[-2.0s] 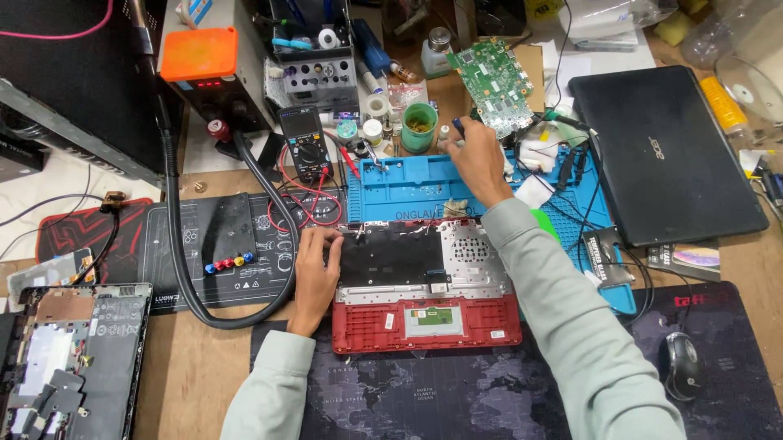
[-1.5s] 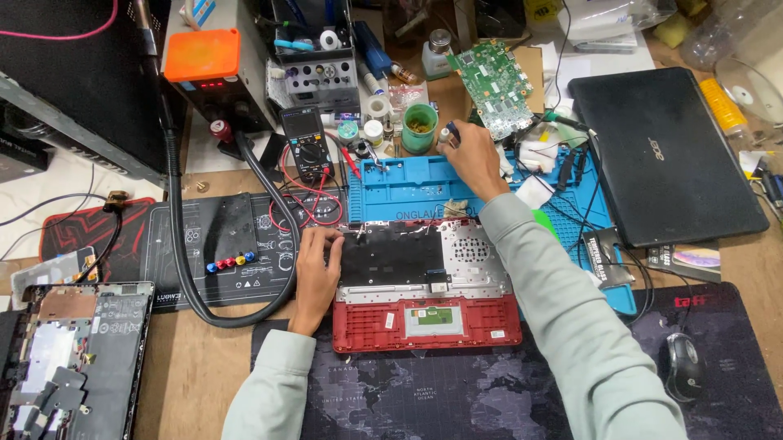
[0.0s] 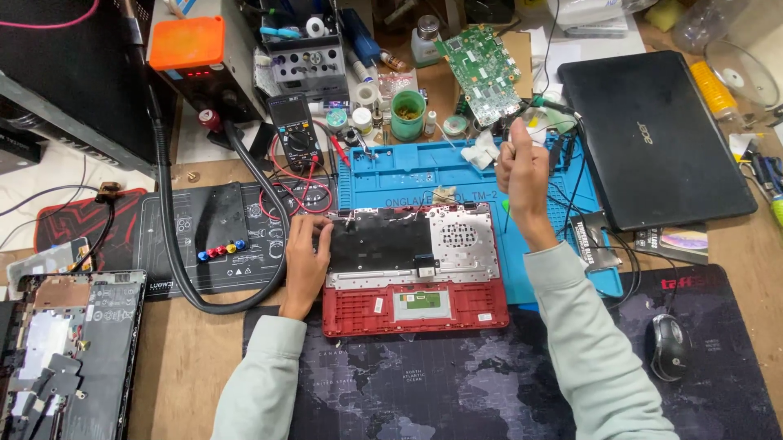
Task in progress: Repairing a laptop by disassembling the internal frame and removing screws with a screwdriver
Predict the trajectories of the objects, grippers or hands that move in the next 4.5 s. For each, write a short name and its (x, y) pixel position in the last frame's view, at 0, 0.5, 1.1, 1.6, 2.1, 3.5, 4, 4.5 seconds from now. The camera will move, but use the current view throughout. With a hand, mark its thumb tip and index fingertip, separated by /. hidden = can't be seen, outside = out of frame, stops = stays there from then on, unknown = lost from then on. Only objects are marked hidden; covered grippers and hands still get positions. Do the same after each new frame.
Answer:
dark blue precision screwdriver: (509, 183) hidden hidden hidden hidden (481, 153) (475, 203) (473, 204)
left hand: (329, 225)/(329, 226) (328, 225)/(326, 226) (327, 228)/(327, 229) (323, 227)/(324, 228) (325, 226)/(324, 229) (326, 228)/(328, 227) (330, 220)/(332, 219) (350, 165)/(350, 164)
right hand: (517, 119)/(513, 175) (494, 146)/(501, 192) (503, 136)/(511, 184) (515, 133)/(519, 183) (509, 129)/(512, 180) (461, 147)/(475, 192) (462, 211)/(465, 203) (462, 210)/(467, 199)

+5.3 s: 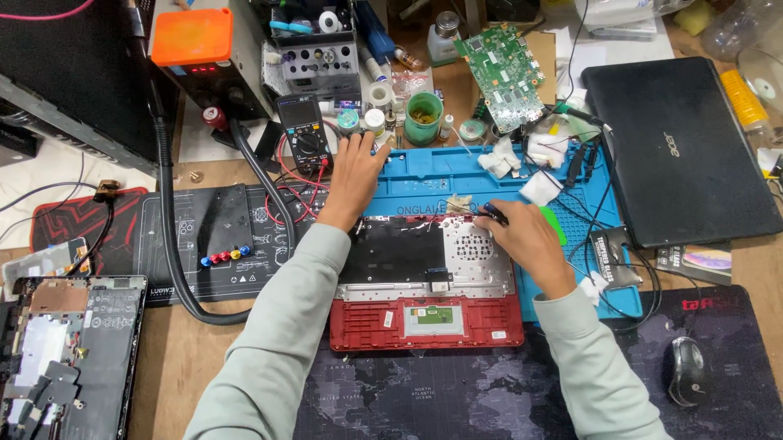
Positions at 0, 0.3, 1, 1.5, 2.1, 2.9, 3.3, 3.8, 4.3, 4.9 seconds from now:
dark blue precision screwdriver: (497, 214) (496, 215) (496, 214) (495, 214) (497, 214) (497, 216) (495, 215) (532, 183) (538, 204) (531, 199)
short black ribbon cable: (379, 145) (366, 142) (355, 152) (348, 169) (398, 184) (465, 162) stops
left hand: (370, 158)/(384, 150) (370, 144)/(377, 136) (352, 142)/(347, 140) (337, 150)/(333, 143) (389, 162)/(390, 155) (453, 167)/(460, 152) (441, 173)/(454, 162) (457, 218)/(466, 209) (484, 229)/(483, 223) (484, 223)/(486, 219)
right hand: (482, 220)/(480, 212) (484, 218)/(481, 210) (482, 219)/(480, 209) (481, 222)/(478, 215) (482, 221)/(479, 214) (479, 221)/(483, 212) (480, 221)/(479, 215) (526, 187)/(524, 147) (548, 194)/(583, 180) (531, 193)/(563, 178)

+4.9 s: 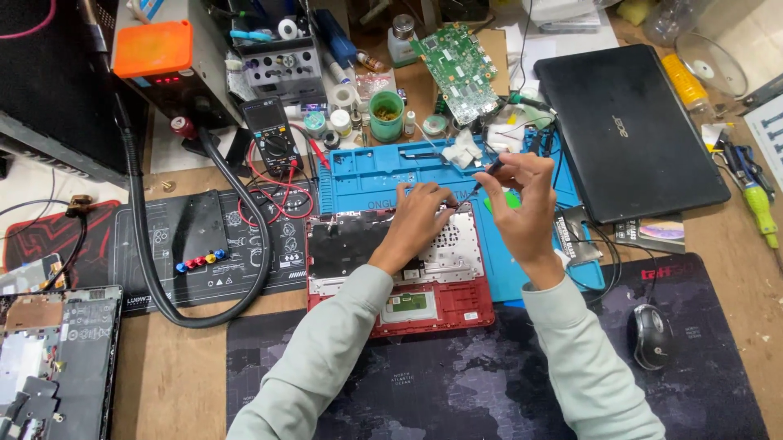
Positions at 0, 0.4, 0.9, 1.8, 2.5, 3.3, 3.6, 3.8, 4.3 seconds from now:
left hand: (452, 211)/(453, 207) (454, 212)/(454, 207) (455, 212)/(453, 208) (453, 211)/(451, 206) (441, 198)/(445, 184) (418, 185)/(430, 181) (443, 204)/(446, 197) (447, 208)/(449, 203) (451, 209)/(451, 206)
right hand: (484, 174)/(510, 157) (475, 156)/(494, 149) (471, 154)/(489, 141) (473, 158)/(485, 145) (472, 158)/(484, 144) (465, 158)/(486, 143) (465, 161)/(485, 141) (474, 157)/(484, 142) (474, 160)/(486, 147)

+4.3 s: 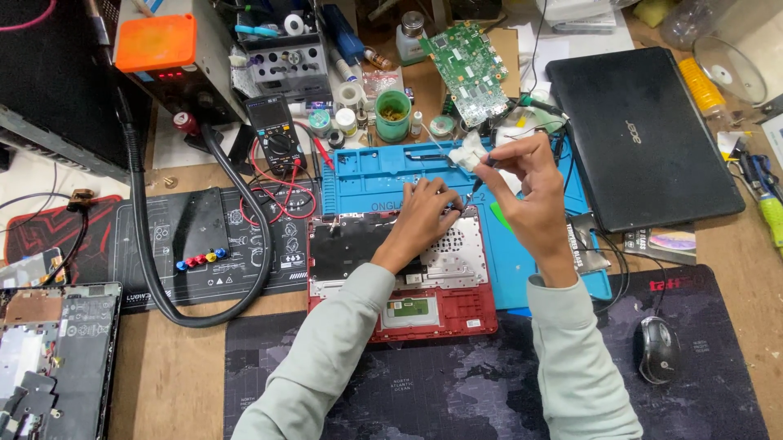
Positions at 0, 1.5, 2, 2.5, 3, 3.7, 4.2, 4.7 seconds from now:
dark blue precision screwdriver: (478, 181) (486, 174) (514, 191) (488, 196) (489, 205) (486, 207) (487, 205) (454, 194)
left hand: (457, 214)/(457, 211) (458, 217)/(457, 215) (444, 213)/(440, 211) (421, 223)/(417, 219) (410, 217)/(402, 216) (362, 178)/(360, 176) (356, 160)/(351, 162) (419, 219)/(394, 214)
right hand: (483, 168)/(496, 154) (493, 159)/(507, 143) (524, 156)/(538, 134) (486, 203)/(474, 189) (470, 208)/(475, 198) (471, 206)/(475, 200) (472, 206)/(474, 199) (437, 195)/(444, 193)

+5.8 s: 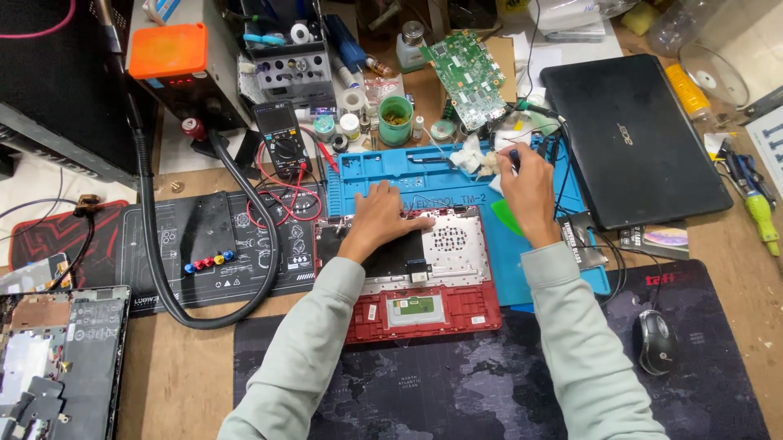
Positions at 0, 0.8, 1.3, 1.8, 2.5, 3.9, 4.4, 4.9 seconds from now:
dark blue precision screwdriver: (515, 161) (524, 155) (509, 154) (490, 167) (330, 191) (302, 201) stops
left hand: (432, 225)/(396, 213) (420, 237)/(396, 215) (420, 235)/(398, 214) (378, 223)/(372, 209) (306, 216)/(321, 212) (333, 228)/(328, 226) stops
right hand: (503, 158)/(501, 158) (503, 153)/(510, 129) (492, 150)/(489, 140) (482, 158)/(492, 138) (333, 179)/(348, 153) (296, 190)/(294, 175) (291, 189)/(292, 177) (296, 184)/(295, 169)

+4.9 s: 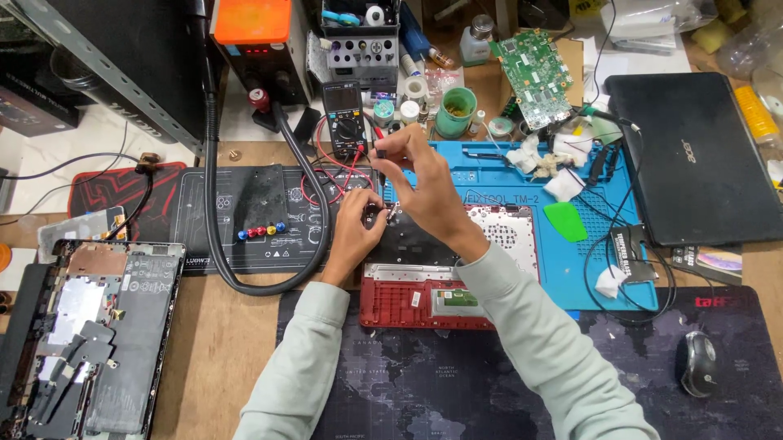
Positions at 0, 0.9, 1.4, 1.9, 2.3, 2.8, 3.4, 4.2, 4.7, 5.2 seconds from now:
dark blue precision screwdriver: (380, 176) (378, 168) (386, 178) (378, 180) (379, 180) (377, 176) (385, 180) (539, 173) (540, 178) (540, 181)
right hand: (375, 161)/(378, 147) (367, 173)/(374, 151) (378, 163)/(390, 149) (374, 165)/(377, 151) (375, 165)/(376, 150) (365, 169)/(374, 147) (383, 164)/(382, 143) (537, 178)/(531, 163) stops

